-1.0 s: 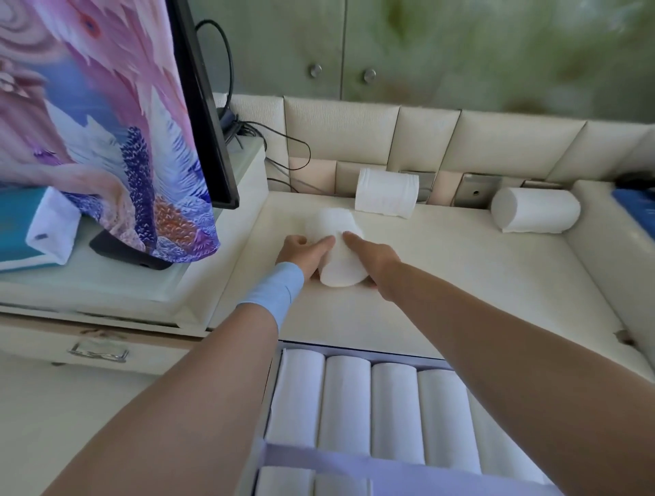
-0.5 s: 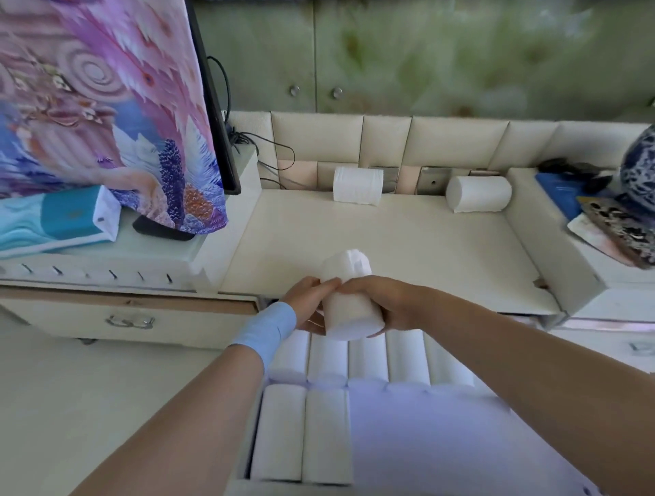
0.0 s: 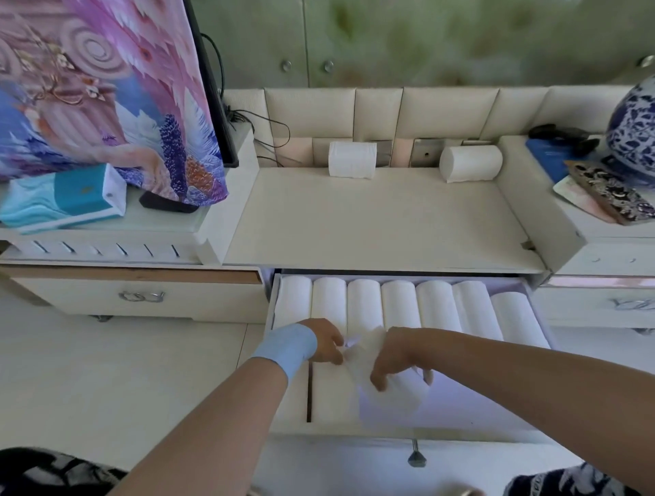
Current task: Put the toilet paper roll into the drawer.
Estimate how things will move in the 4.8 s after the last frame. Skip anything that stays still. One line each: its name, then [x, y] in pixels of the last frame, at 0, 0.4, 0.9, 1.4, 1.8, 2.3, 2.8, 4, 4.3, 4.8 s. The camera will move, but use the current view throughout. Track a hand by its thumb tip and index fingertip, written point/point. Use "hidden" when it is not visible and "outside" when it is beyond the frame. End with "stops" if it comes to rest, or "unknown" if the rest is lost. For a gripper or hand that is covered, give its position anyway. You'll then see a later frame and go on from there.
white toilet paper roll: [387, 376] [378, 378] [372, 381] [369, 388] stops
white toilet paper roll: [352, 160] [352, 160] [352, 160] [352, 160] [352, 160] [352, 156] [354, 190] [433, 388] [418, 393] [413, 389]
left hand: [341, 357]/[339, 340] [335, 357]/[328, 341] [349, 352]/[355, 340] [359, 325]/[362, 314] [335, 205]/[334, 200] [347, 164]/[333, 154] [340, 167]/[329, 186] [391, 362]/[386, 345] [383, 369]/[389, 342] [382, 372]/[394, 339]
right hand: [382, 391]/[390, 368] [372, 382]/[394, 368] [376, 371]/[392, 378] [380, 339]/[389, 344] [375, 204]/[374, 215] [363, 172]/[371, 160] [369, 167]/[377, 181] [408, 372]/[429, 363] [394, 364]/[436, 342] [395, 358]/[426, 360]

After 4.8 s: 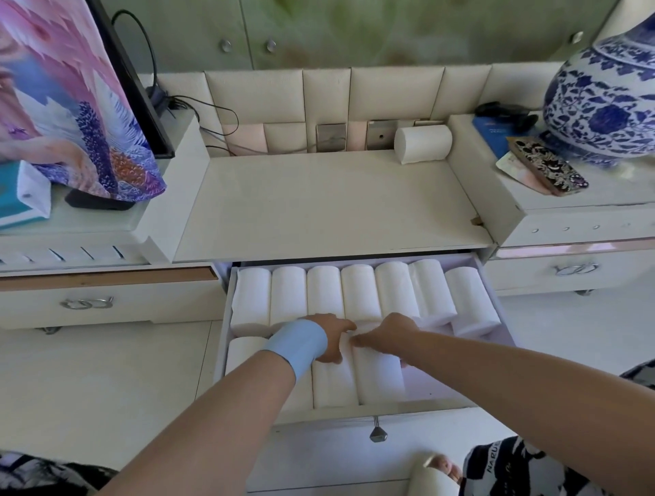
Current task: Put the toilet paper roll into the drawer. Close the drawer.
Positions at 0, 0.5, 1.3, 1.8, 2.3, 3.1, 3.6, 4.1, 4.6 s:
white toilet paper roll: [423, 144] [423, 144] [422, 142] [409, 147] [382, 191] [445, 353] [417, 359] [419, 356] [410, 318]
cream drawer with metal knob: [366, 336] [366, 336] [366, 336] [366, 336] [366, 336] [366, 336] [366, 336] [366, 336] [362, 308]
left hand: [341, 357]/[353, 323] [359, 296]/[366, 290] [400, 156]/[391, 143] [402, 132]/[382, 133] [378, 187]/[357, 187] [393, 337]/[387, 320] [384, 353]/[384, 330] [380, 366]/[383, 329] [353, 375]/[357, 312]
right hand: [353, 341]/[384, 340] [373, 310]/[386, 321] [428, 155]/[444, 139] [427, 144]/[434, 144] [388, 174]/[411, 179] [411, 334]/[421, 313] [409, 335]/[438, 328] [381, 371]/[391, 335] [387, 376]/[376, 317]

